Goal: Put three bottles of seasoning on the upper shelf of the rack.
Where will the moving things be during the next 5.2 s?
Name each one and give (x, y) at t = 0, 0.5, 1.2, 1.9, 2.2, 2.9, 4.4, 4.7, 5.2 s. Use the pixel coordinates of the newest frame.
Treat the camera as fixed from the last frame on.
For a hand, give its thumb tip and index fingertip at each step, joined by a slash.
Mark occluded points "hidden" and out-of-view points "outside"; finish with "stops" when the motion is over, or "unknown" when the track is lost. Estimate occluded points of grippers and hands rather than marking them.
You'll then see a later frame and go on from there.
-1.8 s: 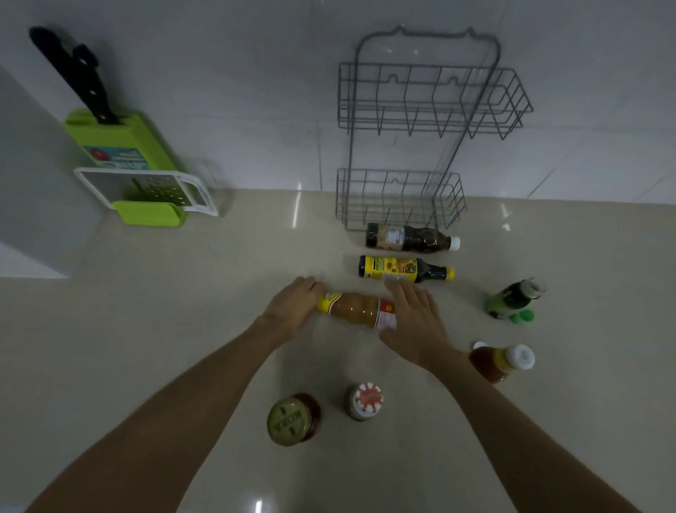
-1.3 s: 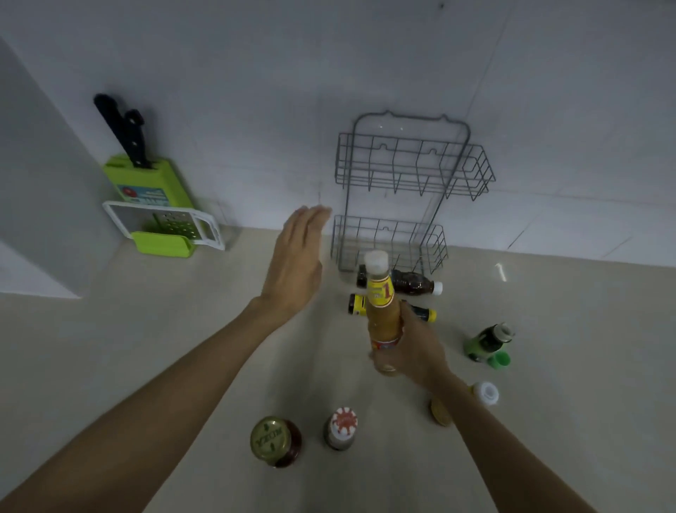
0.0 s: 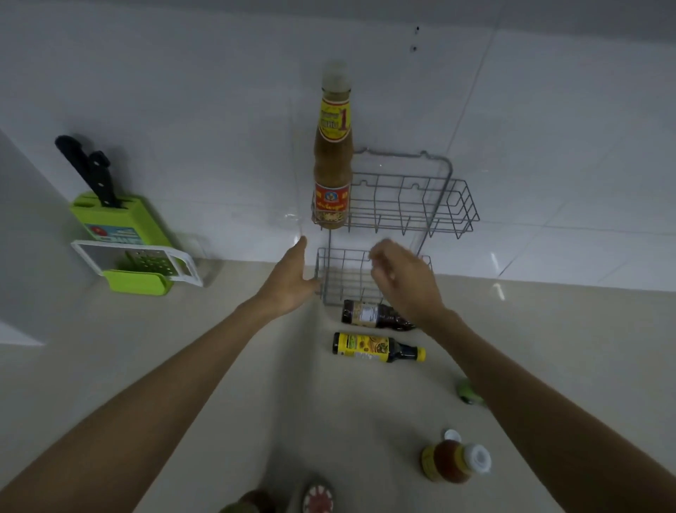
dark sauce bottle with white cap: (380, 315) (381, 320) (390, 226) (400, 159) (381, 171) (371, 172) stops
Maggi bottle with yellow label and cap: (377, 347) (377, 347) (377, 347) (377, 347) (377, 347) (377, 347) (382, 290) (405, 236) (407, 180)
left hand: (324, 277)/(304, 234) (339, 319)/(338, 285) (381, 285)/(359, 255) (354, 228)/(312, 171) (362, 230)/(322, 176) (358, 238)/(324, 181) (370, 319)/(368, 294) (393, 297)/(393, 264) (360, 227)/(324, 169)
right hand: (377, 262)/(374, 254) (396, 336)/(407, 312) (400, 228)/(416, 196) (374, 147)/(413, 129) (352, 168)/(390, 153) (356, 187)/(372, 169) (385, 275)/(390, 249) (398, 248)/(404, 224) (397, 183)/(415, 169)

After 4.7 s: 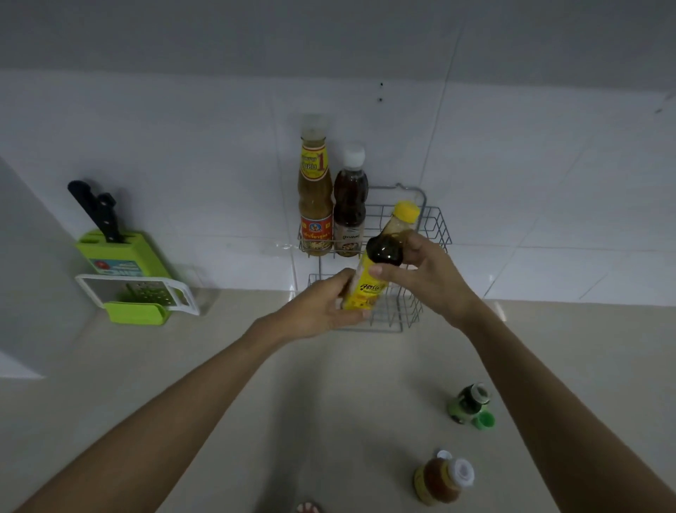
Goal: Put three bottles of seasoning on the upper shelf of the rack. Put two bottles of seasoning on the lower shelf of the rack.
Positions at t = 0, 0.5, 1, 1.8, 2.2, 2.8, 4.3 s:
Maggi bottle with yellow label and cap: (380, 259) (381, 209) stops
red sauce bottle with gold cap: outside outside outside outside (229, 479) (270, 442) (314, 345)
left hand: (372, 315)/(372, 285) (341, 252)/(308, 202) (306, 282)/(286, 242) outside outside/(253, 491) (288, 452)/(295, 439) (331, 410)/(317, 352)
right hand: (371, 269)/(377, 248) (372, 212)/(388, 199) (384, 239)/(413, 217) outside/(210, 498) (259, 434)/(217, 412) (265, 412)/(291, 364) (316, 273)/(328, 281)

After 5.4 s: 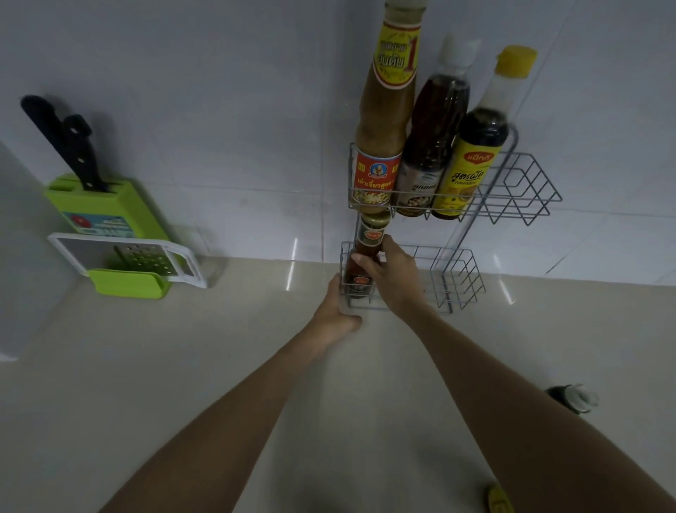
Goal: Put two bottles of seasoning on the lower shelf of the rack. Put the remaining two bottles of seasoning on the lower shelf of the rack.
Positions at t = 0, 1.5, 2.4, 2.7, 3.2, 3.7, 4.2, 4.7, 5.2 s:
dark sauce bottle with red-and-white cap: hidden outside (434, 507) outside (435, 437) (422, 256) (389, 262) stops
orange chili sauce bottle with yellow label: (499, 499) (499, 499) (499, 499) (499, 499) (499, 499) (499, 499) (499, 499) (499, 499) (527, 501)
small white bottle cap: hidden hidden hidden hidden hidden (520, 472) (520, 472) (547, 462) (583, 448)
left hand: (359, 325)/(345, 273) outside outside outside/(505, 488) (458, 501)/(458, 441) (371, 304)/(336, 252) (371, 310)/(345, 254) (426, 420)/(408, 353) outside/(566, 499)
right hand: (354, 255)/(369, 246) outside (492, 470)/(488, 422) (527, 385)/(592, 442) (447, 454)/(460, 429) (411, 259)/(422, 257) (376, 252)/(395, 253) (539, 393)/(517, 379) (542, 486)/(546, 477)

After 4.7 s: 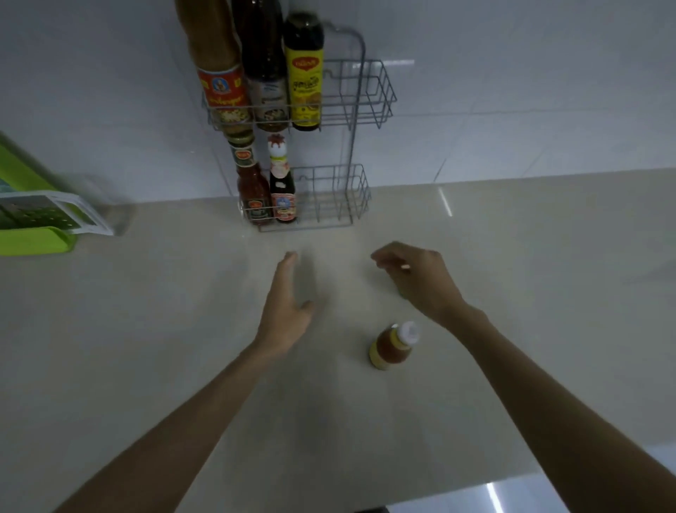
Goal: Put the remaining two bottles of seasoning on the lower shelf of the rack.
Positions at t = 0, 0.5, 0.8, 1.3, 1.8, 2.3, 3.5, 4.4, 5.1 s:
orange chili sauce bottle with yellow label: (392, 345) (394, 344) (388, 344) (395, 368) (387, 346) (367, 259) (309, 184) stops
small dark bottle with green label: (421, 283) (421, 283) (421, 283) (421, 283) (421, 283) (421, 283) (421, 283) (423, 278) (393, 359)
green bottle cap: (436, 294) (436, 294) (436, 294) (436, 294) (436, 294) (436, 294) (436, 294) (448, 261) (429, 318)
small white bottle cap: (402, 313) (414, 294) (423, 281) (420, 258) (416, 232) (412, 199) (309, 148) stops
left hand: (313, 302)/(295, 254) (410, 366)/(408, 332) (411, 369)/(400, 346) (405, 409)/(415, 377) (405, 388)/(395, 354) (371, 318)/(355, 279) (285, 229)/(252, 201) (435, 301)/(429, 278) (406, 383)/(417, 354)
right hand: (393, 265)/(376, 257) (409, 334)/(412, 328) (425, 281)/(415, 274) (434, 283)/(438, 280) (442, 267)/(456, 289) (380, 209)/(394, 223) (357, 183)/(358, 160) (451, 274)/(445, 253) (435, 333)/(409, 311)

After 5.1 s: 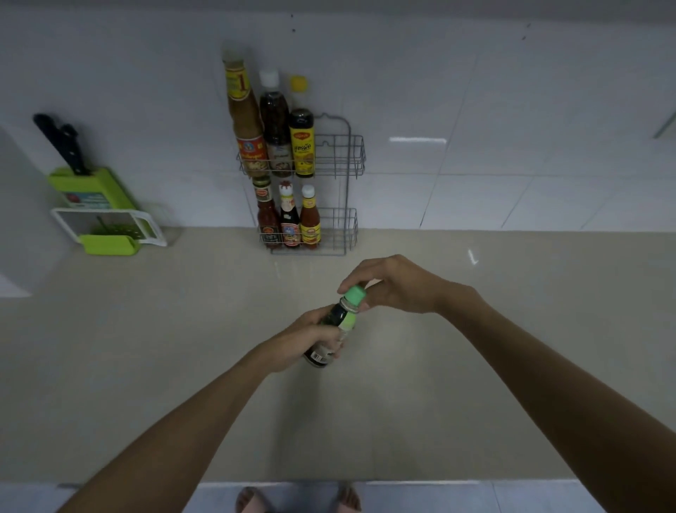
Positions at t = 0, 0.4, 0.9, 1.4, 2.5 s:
small dark bottle with green label: (334, 330) (335, 329) (346, 301) (324, 262) (330, 229)
green bottle cap: (355, 295) (361, 298) (351, 257) (342, 220) (332, 211)
left hand: (339, 346)/(353, 330) (348, 346)/(348, 338) (354, 326)/(349, 312) (326, 299)/(317, 286) (285, 244)/(255, 216)
right hand: (360, 307)/(343, 291) (346, 290)/(359, 288) (360, 269)/(372, 270) (329, 218)/(339, 230) (321, 236)/(333, 218)

